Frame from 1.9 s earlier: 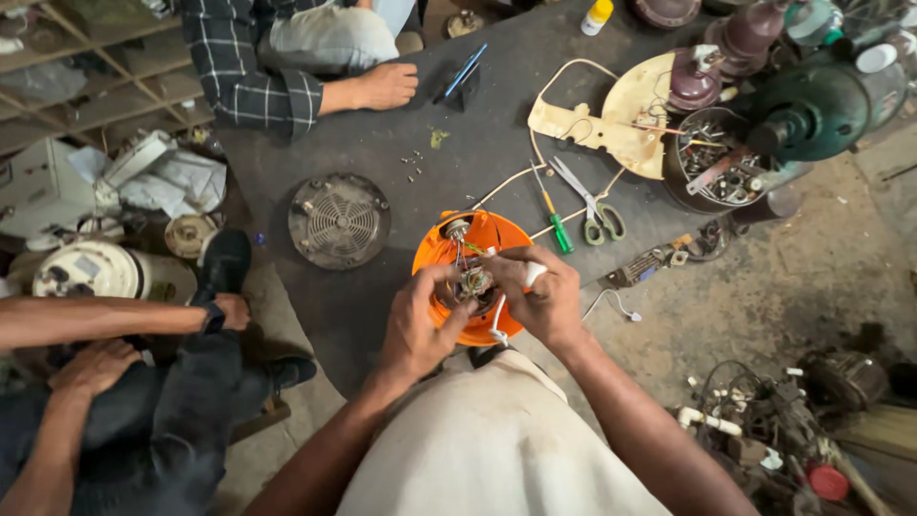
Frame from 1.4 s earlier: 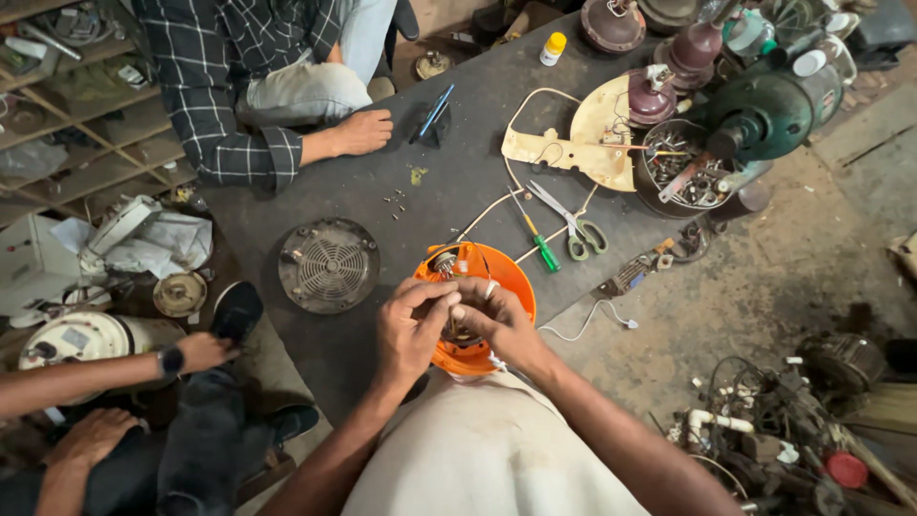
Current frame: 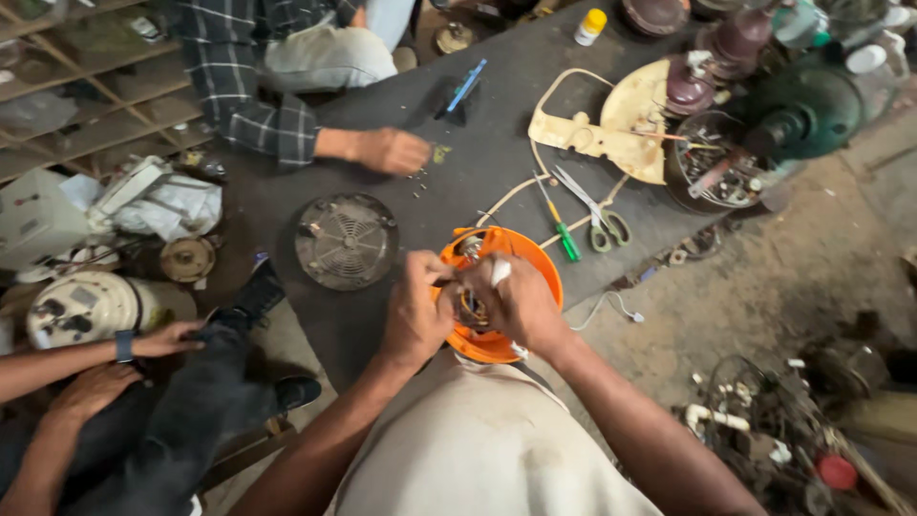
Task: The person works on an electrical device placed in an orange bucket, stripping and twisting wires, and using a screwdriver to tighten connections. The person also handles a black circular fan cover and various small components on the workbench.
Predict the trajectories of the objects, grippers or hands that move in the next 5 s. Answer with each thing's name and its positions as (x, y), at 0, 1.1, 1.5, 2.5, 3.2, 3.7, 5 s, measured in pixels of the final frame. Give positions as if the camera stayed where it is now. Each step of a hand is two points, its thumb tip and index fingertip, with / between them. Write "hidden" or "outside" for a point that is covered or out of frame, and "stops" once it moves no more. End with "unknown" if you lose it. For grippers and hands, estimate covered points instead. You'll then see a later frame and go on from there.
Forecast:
left hand: (458, 280)/(438, 267) (454, 269)/(428, 264) (458, 270)/(431, 261) (474, 285)/(458, 281) (467, 238)/(463, 228) (470, 237)/(467, 220) (469, 244)/(466, 228)
right hand: (474, 286)/(467, 277) (467, 292)/(465, 284) (474, 283)/(473, 279) (482, 293)/(477, 290) (490, 249)/(493, 248) (487, 247)/(492, 243) (482, 261)/(485, 261)

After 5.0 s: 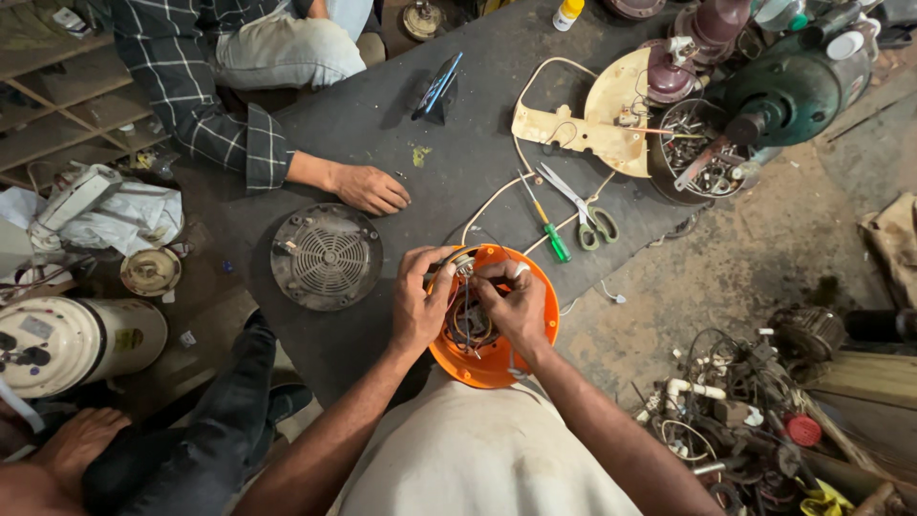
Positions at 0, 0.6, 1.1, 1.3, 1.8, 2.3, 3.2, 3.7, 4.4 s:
right hand: (470, 272)/(473, 271) (471, 266)/(499, 244) (472, 258)/(489, 241) (472, 256)/(487, 243) (474, 264)/(503, 234) (471, 269)/(502, 226) (467, 264)/(498, 227) (465, 263)/(492, 207) (474, 269)/(487, 236)

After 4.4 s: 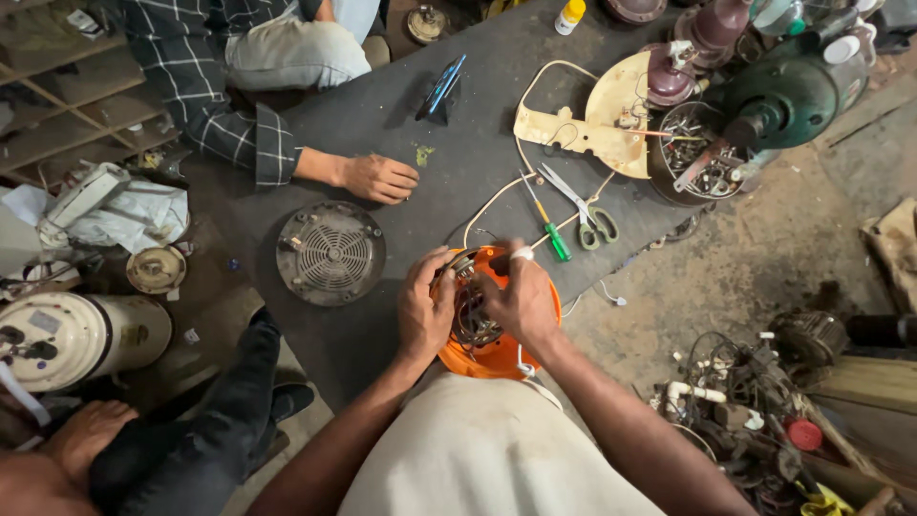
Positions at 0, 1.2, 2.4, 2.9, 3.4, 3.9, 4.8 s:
orange appliance housing with motor and wires: (491, 312) (462, 309) (474, 306) (483, 311) stops
left hand: (453, 261)/(451, 243) (380, 360)/(369, 350) (437, 275)/(428, 269) (397, 319)/(385, 311) (426, 330)/(418, 325) (487, 383)/(484, 381) (520, 310)/(520, 298)
right hand: (476, 266)/(489, 233) (548, 330)/(545, 319) (570, 342)/(568, 322) (564, 339)/(562, 316) (559, 288)/(556, 266) (536, 336)/(525, 318) (539, 305)/(534, 294)

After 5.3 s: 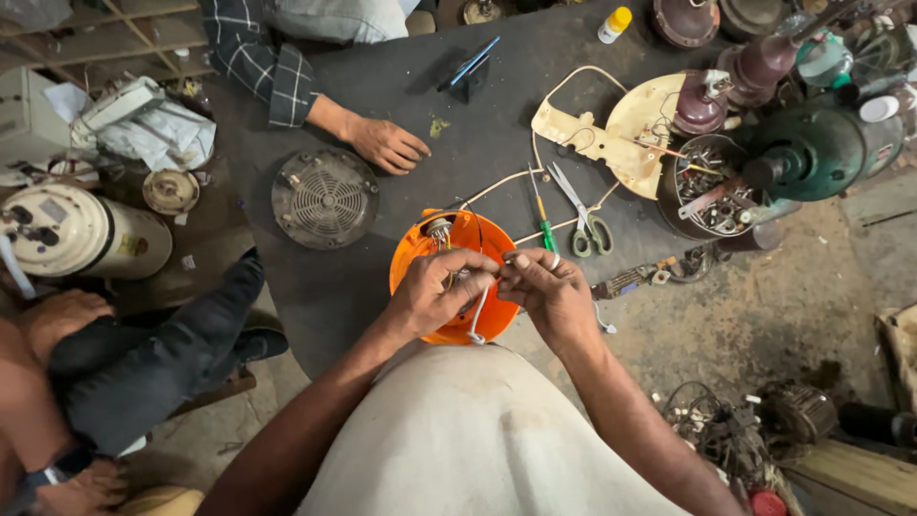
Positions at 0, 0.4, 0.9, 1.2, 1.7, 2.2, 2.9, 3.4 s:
left hand: (489, 278)/(492, 267) (471, 249)/(479, 240) (467, 239)/(470, 232) (470, 239)/(473, 236) (476, 247)/(475, 240) (478, 266)/(477, 255) (462, 285)/(465, 275) (449, 276)/(448, 274)
right hand: (525, 259)/(513, 260) (483, 263)/(493, 246) (475, 269)/(483, 264) (470, 268)/(486, 266) (486, 269)/(489, 255) (504, 256)/(501, 245) (489, 277)/(481, 254) (471, 263)/(468, 261)

